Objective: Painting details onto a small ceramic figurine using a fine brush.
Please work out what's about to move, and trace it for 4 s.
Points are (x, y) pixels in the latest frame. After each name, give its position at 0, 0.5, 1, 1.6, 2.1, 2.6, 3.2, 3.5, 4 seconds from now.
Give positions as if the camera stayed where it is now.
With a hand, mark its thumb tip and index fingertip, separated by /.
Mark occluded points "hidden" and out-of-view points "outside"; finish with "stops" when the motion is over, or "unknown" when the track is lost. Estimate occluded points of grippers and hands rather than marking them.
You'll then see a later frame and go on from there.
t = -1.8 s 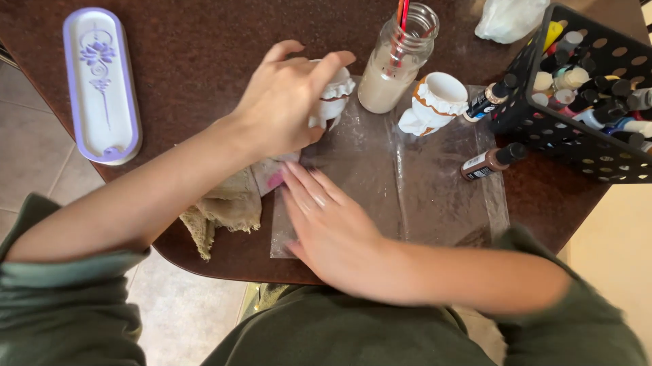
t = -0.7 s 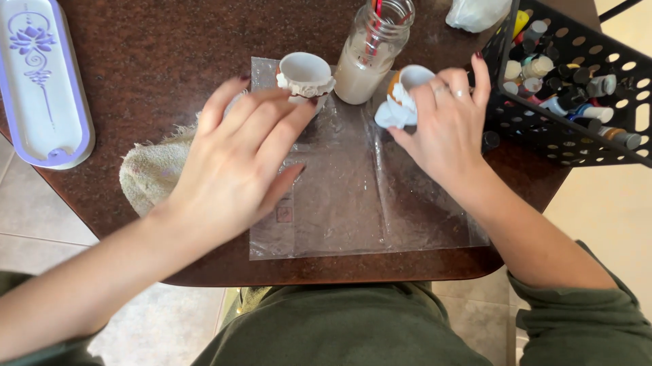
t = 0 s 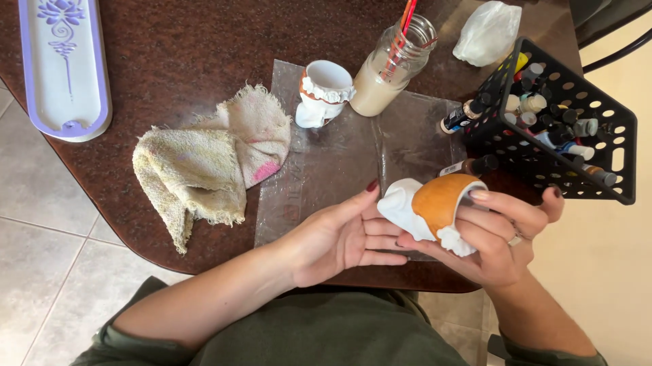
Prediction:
white ceramic figurine pot with orange hair: (433, 208) (433, 224) (395, 179) (402, 197) (400, 213) (398, 223) (382, 202) (380, 206) (386, 203)
left hand: (369, 185)/(413, 213) (385, 213)/(405, 219) (362, 196)/(364, 166) (378, 220)/(366, 175) (366, 237)/(372, 214) (369, 252)/(373, 242) (310, 212)/(313, 197) (310, 212)/(312, 202) (317, 228)/(308, 230)
right hand: (410, 236)/(457, 224) (448, 228)/(466, 244) (459, 257)/(444, 190) (502, 193)/(440, 202) (477, 202)/(440, 209) (443, 215)/(424, 216) (401, 232)/(401, 217) (401, 235)/(400, 220) (519, 76)/(504, 91)

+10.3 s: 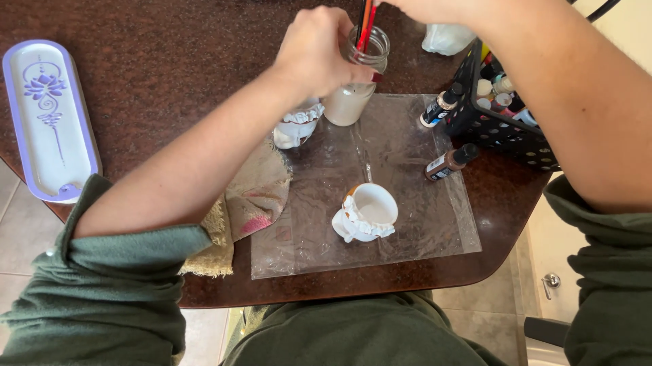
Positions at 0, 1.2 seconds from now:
right hand: (362, 17)/(365, 22) (385, 6)/(382, 14)

